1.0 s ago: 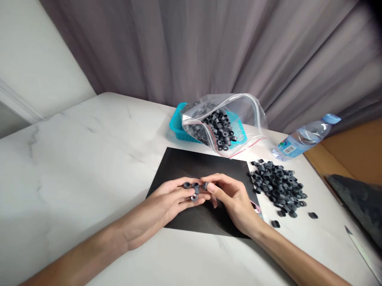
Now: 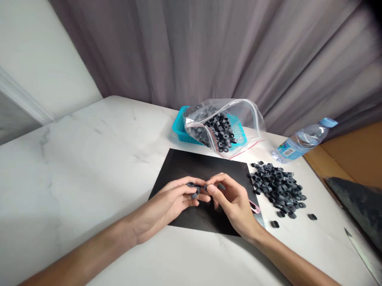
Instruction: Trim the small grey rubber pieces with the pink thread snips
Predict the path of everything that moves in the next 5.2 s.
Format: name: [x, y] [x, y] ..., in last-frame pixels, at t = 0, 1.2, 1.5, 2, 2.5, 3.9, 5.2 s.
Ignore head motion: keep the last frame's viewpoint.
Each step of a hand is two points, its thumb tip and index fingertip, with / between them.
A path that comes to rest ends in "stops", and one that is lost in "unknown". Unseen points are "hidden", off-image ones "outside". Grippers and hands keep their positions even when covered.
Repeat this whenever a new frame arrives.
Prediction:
handful of grey rubber pieces: [193, 190] [197, 193] [199, 193] [189, 192] [192, 192] [195, 197] [201, 202]
left hand: [199, 187]/[209, 184] [200, 192]/[214, 183] [200, 193]/[212, 188] [198, 179]/[207, 185] [196, 178]/[206, 184] [203, 182]/[213, 193] [211, 188]/[216, 193]
right hand: [209, 188]/[207, 186] [209, 190]/[208, 194] [214, 182]/[213, 188] [213, 185]/[213, 190] [213, 183]/[209, 174] [205, 180]/[205, 190] [211, 211]/[202, 210]

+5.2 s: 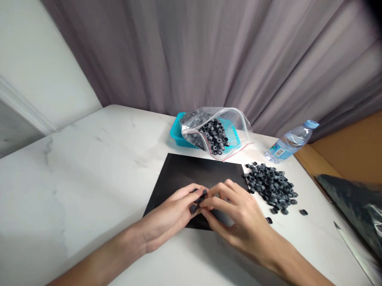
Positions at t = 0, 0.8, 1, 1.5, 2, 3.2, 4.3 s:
small grey rubber piece: hidden [231, 182] [234, 182] [226, 188] [218, 184] [219, 187] [220, 192]
left hand: [207, 188]/[211, 193] [222, 134]/[241, 134] [239, 146]/[252, 146] [219, 194]/[230, 186] [217, 188]/[222, 183] [220, 185]/[225, 180] [215, 189]/[219, 187]
right hand: [207, 210]/[200, 209] [237, 182]/[231, 184] [238, 181]/[232, 185] [231, 190]/[225, 194] [229, 193]/[230, 189] [234, 197]/[228, 177] [235, 196]/[229, 177]

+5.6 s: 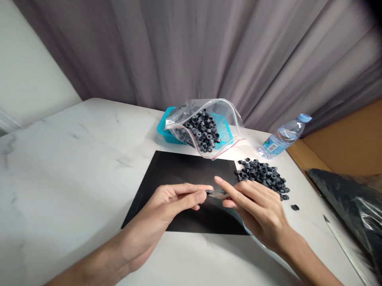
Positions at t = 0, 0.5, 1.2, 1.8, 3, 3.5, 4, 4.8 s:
pink thread snips: [222, 195] [222, 194] [225, 195] [223, 196] [221, 195] [224, 189] [229, 191] [236, 195]
left hand: [205, 193]/[209, 188] [208, 193]/[213, 194] [206, 194]/[211, 191] [207, 193]/[209, 197] [207, 194]/[213, 194] [206, 191]/[212, 185] [213, 197]/[222, 196] [213, 196]/[224, 188]
right hand: [228, 201]/[218, 181] [226, 198]/[219, 179] [228, 198]/[221, 178] [227, 200]/[219, 178] [225, 198]/[217, 178] [231, 195]/[221, 174] [211, 196]/[210, 178] [217, 197]/[216, 195]

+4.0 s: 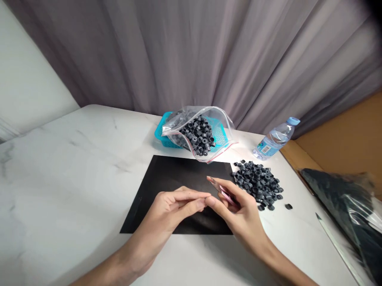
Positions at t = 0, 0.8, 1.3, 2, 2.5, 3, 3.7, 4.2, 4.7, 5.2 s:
pink thread snips: [224, 193] [231, 196] [230, 195] [277, 170] [221, 199] [223, 196] [221, 195] [222, 201] stops
small grey rubber piece: hidden hidden hidden [192, 196] [203, 195] [198, 192] [204, 190] [207, 196] [208, 199] [210, 203]
left hand: [209, 199]/[218, 198] [209, 198]/[219, 190] [210, 198]/[219, 193] [194, 198]/[198, 197] [206, 199]/[211, 191] [204, 198]/[200, 191] [205, 199]/[207, 185] [208, 200]/[206, 190] [208, 201]/[210, 194] [208, 199]/[216, 198]
right hand: [208, 198]/[207, 181] [213, 199]/[212, 197] [213, 199]/[211, 202] [262, 173]/[275, 176] [224, 208]/[214, 187] [225, 204]/[216, 184] [225, 206]/[219, 184] [225, 207]/[223, 186] stops

